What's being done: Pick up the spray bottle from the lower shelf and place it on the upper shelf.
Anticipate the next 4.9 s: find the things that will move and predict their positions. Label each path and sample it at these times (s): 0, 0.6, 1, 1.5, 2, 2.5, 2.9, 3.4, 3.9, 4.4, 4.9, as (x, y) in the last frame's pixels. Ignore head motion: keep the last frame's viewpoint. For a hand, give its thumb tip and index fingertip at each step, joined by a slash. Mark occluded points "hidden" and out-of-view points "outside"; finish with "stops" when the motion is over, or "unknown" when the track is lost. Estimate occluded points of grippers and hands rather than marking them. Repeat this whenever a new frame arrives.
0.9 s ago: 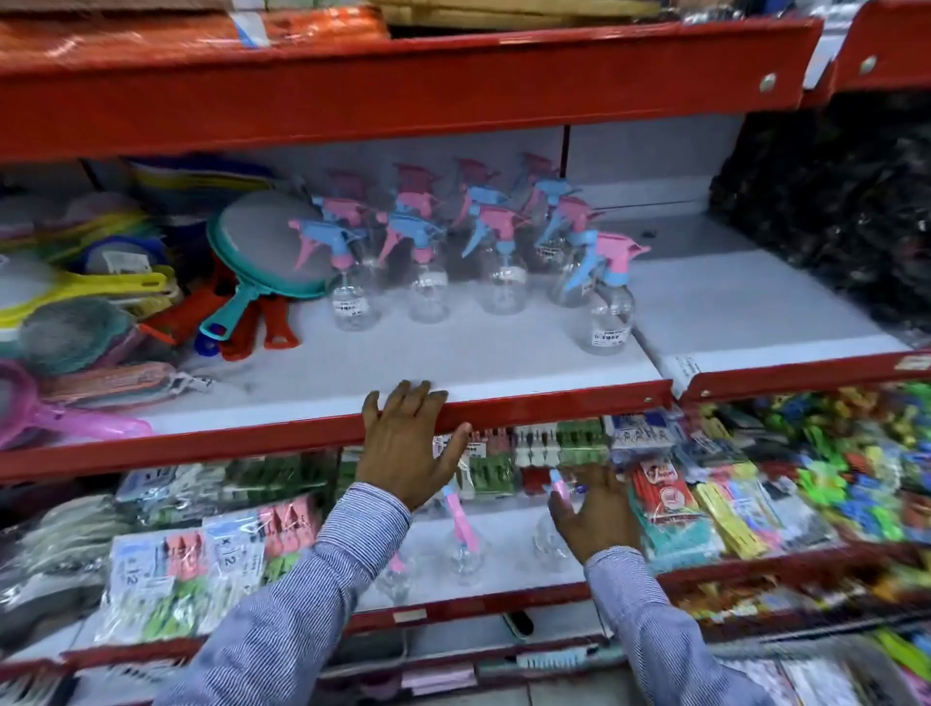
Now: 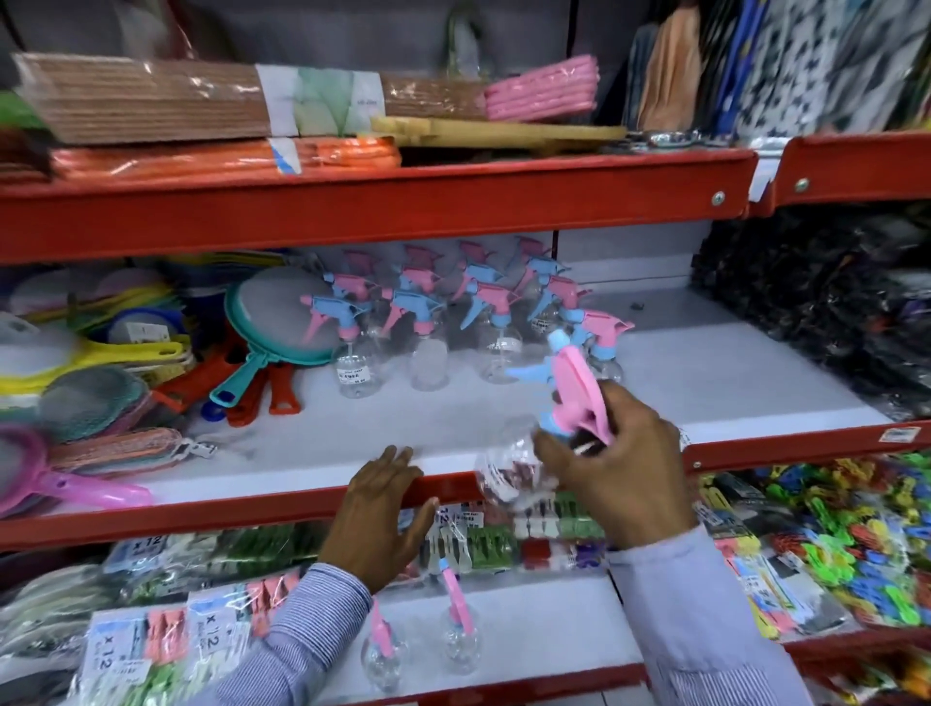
clear spray bottle with pink head: (544, 434) (495, 375) (495, 377) (511, 375) stops
clear spray bottle with pink head: (460, 623) (460, 623) (460, 623) (460, 623) (460, 623) (449, 619) (446, 590) (399, 400) (406, 389) (412, 385) (419, 384)
left hand: (434, 501)/(424, 473) (426, 504)/(421, 466) (426, 506)/(423, 465) (423, 506)/(423, 468) (417, 501)/(411, 458) (353, 506)/(346, 475) (346, 517)/(342, 477) (351, 519)/(346, 477) (347, 524)/(346, 473) stops
right hand: (537, 440)/(558, 418) (485, 367)/(502, 355) (482, 358)/(535, 333) (503, 360)/(553, 325) (512, 373)/(559, 343) (430, 610)/(460, 590) (440, 591)/(452, 576) (395, 381)/(417, 377) (401, 370)/(422, 361) (409, 371)/(443, 339) (413, 372)/(454, 334)

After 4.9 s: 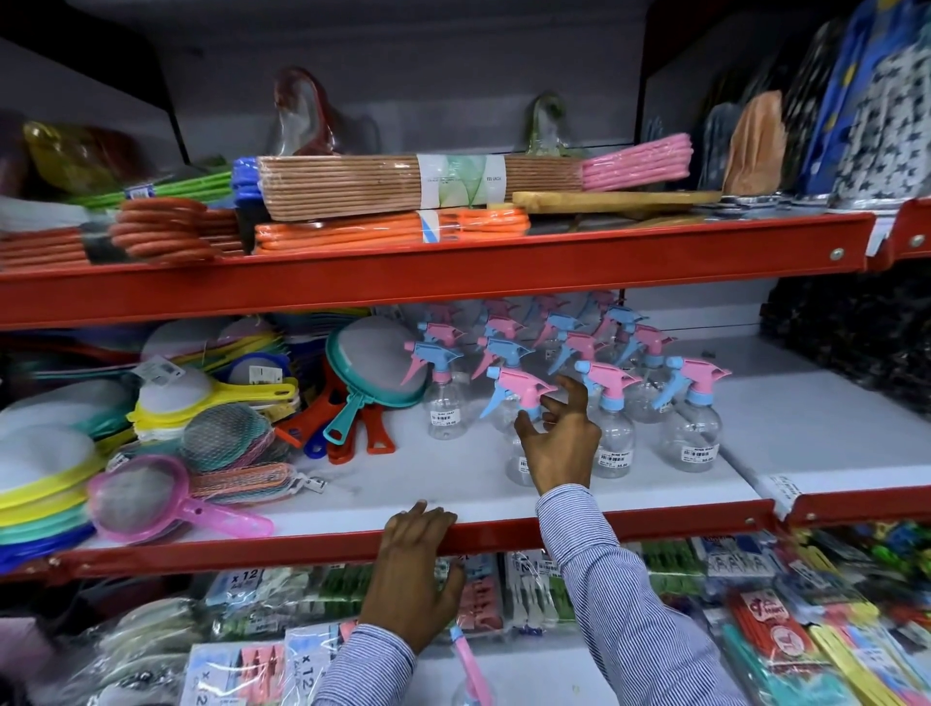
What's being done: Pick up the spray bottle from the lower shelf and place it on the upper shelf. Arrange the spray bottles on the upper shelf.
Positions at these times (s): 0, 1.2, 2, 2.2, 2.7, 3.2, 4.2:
clear spray bottle with pink head: (471, 678) (465, 609) (436, 437) (438, 435) (436, 433) (433, 437) (441, 435)
left hand: (459, 565)/(455, 512) (384, 570)/(399, 518) (380, 569)/(401, 516) (377, 570)/(402, 514) (371, 580)/(401, 516) (387, 574)/(398, 513) (448, 475)/(423, 441)
right hand: (518, 415)/(557, 379) (458, 593)/(482, 580) (427, 420)/(442, 403) (431, 417)/(456, 383) (435, 419)/(451, 375) (447, 449)/(465, 401) (460, 477)/(469, 453)

